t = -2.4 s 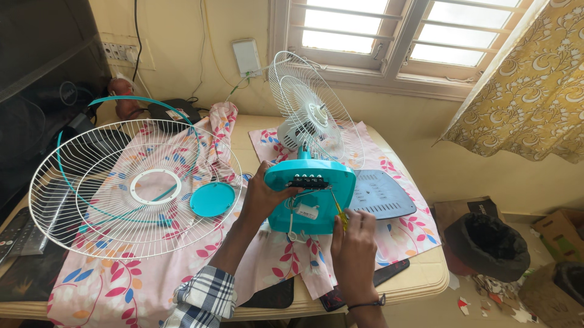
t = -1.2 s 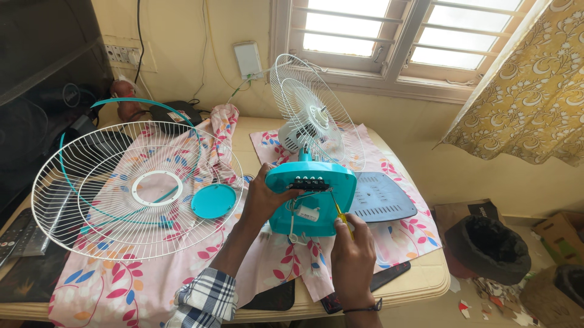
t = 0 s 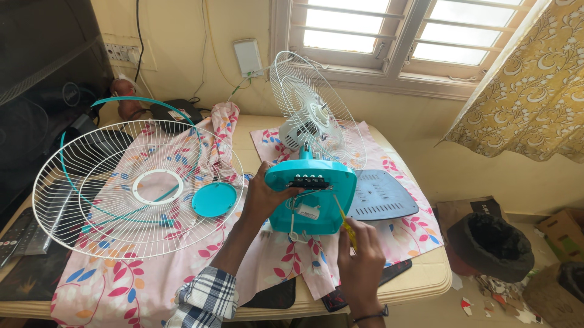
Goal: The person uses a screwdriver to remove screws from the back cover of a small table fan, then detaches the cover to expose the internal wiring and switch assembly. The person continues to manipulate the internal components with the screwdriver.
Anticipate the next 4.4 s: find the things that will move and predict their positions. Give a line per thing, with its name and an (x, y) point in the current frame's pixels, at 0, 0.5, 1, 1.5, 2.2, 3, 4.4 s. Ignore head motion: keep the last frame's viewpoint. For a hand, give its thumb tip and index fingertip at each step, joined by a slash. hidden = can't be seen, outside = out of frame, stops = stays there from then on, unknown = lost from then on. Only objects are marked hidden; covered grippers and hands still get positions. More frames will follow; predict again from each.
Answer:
yellow-handled screwdriver: (346, 223) (350, 242) (341, 237) hidden hidden hidden (343, 243)
left hand: (302, 191)/(282, 169) (300, 191)/(280, 169) (298, 193)/(278, 171) (300, 189)/(281, 166) (301, 189)/(279, 170) (301, 189)/(280, 168) (301, 193)/(261, 162)
right hand: (343, 230)/(349, 220) (348, 243)/(352, 241) (338, 239)/(341, 235) (339, 197)/(336, 203) (327, 185)/(330, 190) (331, 185)/(328, 196) (307, 213)/(308, 209)

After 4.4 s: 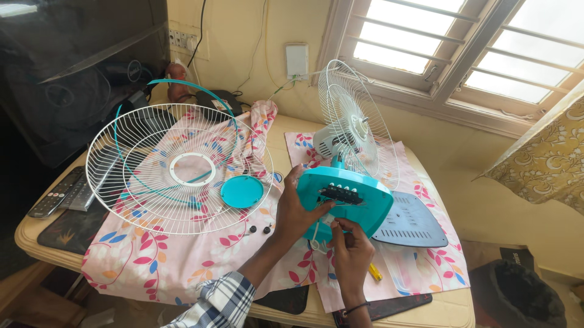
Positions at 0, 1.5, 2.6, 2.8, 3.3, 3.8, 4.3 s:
yellow-handled screwdriver: (374, 272) (374, 272) (374, 272) (372, 263) (384, 254) (375, 240) (332, 218)
left hand: (333, 203)/(299, 165) (266, 239)/(263, 240) (332, 207)/(300, 153) (338, 202)/(300, 148) (332, 198)/(321, 164) (335, 198)/(324, 176) (335, 199)/(322, 177)
right hand: (335, 225)/(337, 220) (307, 250)/(304, 240) (382, 256)/(388, 249) (374, 267)/(384, 254) (379, 262)/(387, 260) (368, 262)/(380, 247) (333, 235)/(340, 221)

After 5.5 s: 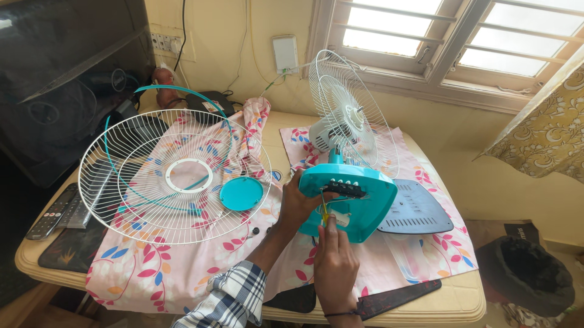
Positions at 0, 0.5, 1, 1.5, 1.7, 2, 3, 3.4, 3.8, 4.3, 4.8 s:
yellow-handled screwdriver: (325, 215) (325, 211) (324, 212) (326, 218) (331, 217) (326, 211) (328, 209) (327, 207) (326, 206) (326, 208) (336, 232)
right hand: (321, 230)/(332, 214) (321, 240)/(329, 213) (322, 233)/(327, 211) (315, 229)/(329, 212) (328, 223)/(337, 215) (324, 223)/(335, 213) (327, 220)/(329, 215) (327, 223)/(327, 213) (330, 225)/(331, 208) (327, 221)/(329, 207) (329, 247)/(336, 217)

